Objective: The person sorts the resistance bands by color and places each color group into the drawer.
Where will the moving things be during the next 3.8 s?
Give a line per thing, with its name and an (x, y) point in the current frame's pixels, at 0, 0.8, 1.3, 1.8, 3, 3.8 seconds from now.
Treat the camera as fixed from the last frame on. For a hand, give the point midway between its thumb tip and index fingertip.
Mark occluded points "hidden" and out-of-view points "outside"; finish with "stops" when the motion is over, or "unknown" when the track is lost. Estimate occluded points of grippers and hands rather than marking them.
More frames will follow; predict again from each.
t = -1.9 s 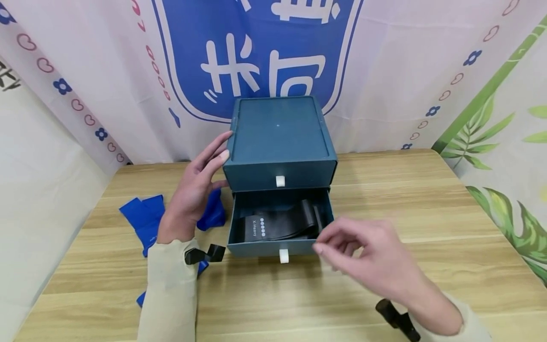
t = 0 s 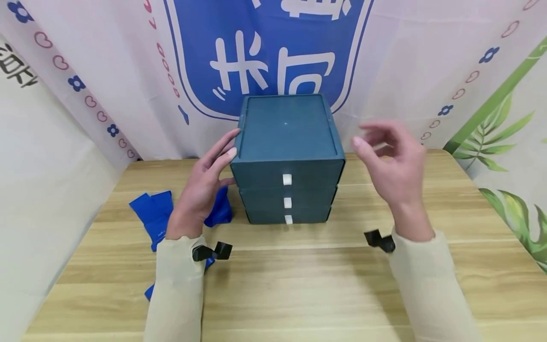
teal bottom drawer with white tab: (288, 217) (288, 217) (288, 217) (288, 217) (290, 223) (290, 237)
left hand: (228, 140) (227, 140) (222, 141) (265, 229) (285, 234) (286, 265)
right hand: (345, 135) (325, 132) stops

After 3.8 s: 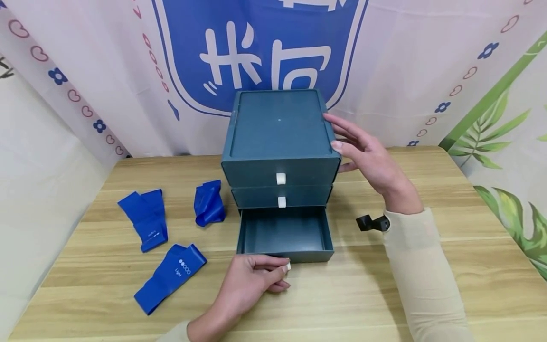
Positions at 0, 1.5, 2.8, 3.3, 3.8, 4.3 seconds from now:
left hand: (280, 266) (196, 218) (155, 239) (146, 228) (132, 208) (117, 198)

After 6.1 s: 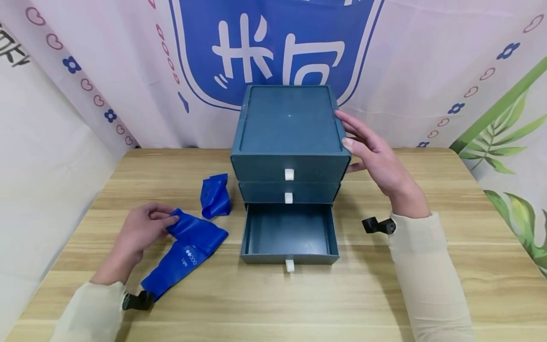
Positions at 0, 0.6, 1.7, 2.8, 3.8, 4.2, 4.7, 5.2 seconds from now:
blue resistance band: (197, 231) (196, 231) (223, 210) (313, 229) (283, 236) stops
left hand: (169, 214) (168, 218) (211, 199) (303, 221) (228, 203) (215, 210) (213, 205) (203, 193)

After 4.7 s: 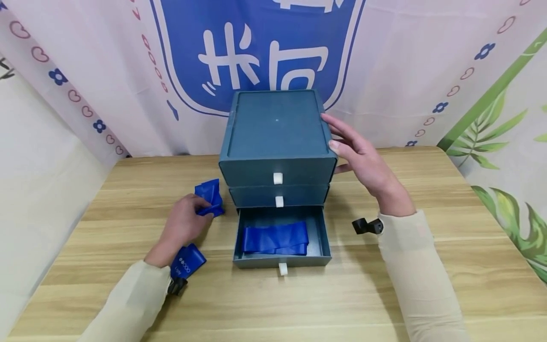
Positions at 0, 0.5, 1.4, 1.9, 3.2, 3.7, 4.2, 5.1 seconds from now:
crumpled blue resistance band: (209, 198) (207, 197) (229, 216) (279, 234) (287, 231) (289, 238) stops
blue resistance band with white print: (186, 263) (186, 263) (186, 263) (186, 263) (186, 263) (186, 263) (186, 263) (170, 275)
left hand: (205, 211) (195, 199) (208, 201) (259, 220) (264, 222) (239, 218) (184, 233) (175, 249)

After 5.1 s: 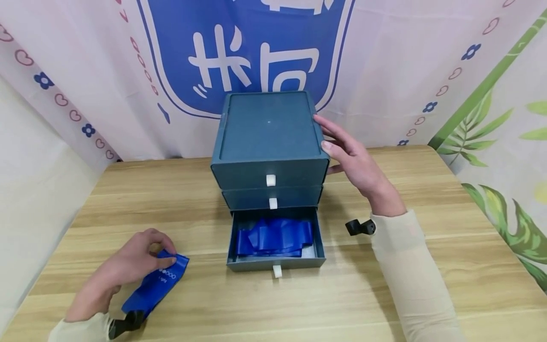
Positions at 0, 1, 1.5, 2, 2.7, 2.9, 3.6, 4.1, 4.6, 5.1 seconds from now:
blue resistance band with white print: (159, 282) (171, 248) (215, 223) (280, 218) (305, 224) (304, 226) (289, 236) (283, 235) (277, 238) (275, 237)
left hand: (168, 254) (161, 229) (193, 204) (253, 202) (281, 208) (280, 210) (262, 224) (248, 221) (240, 225) (235, 222)

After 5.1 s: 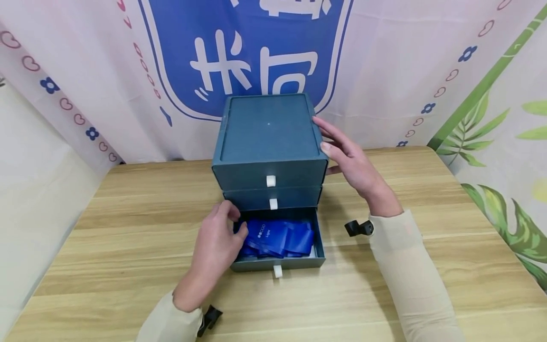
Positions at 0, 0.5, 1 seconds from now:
left hand: (236, 222) (256, 261) (270, 286)

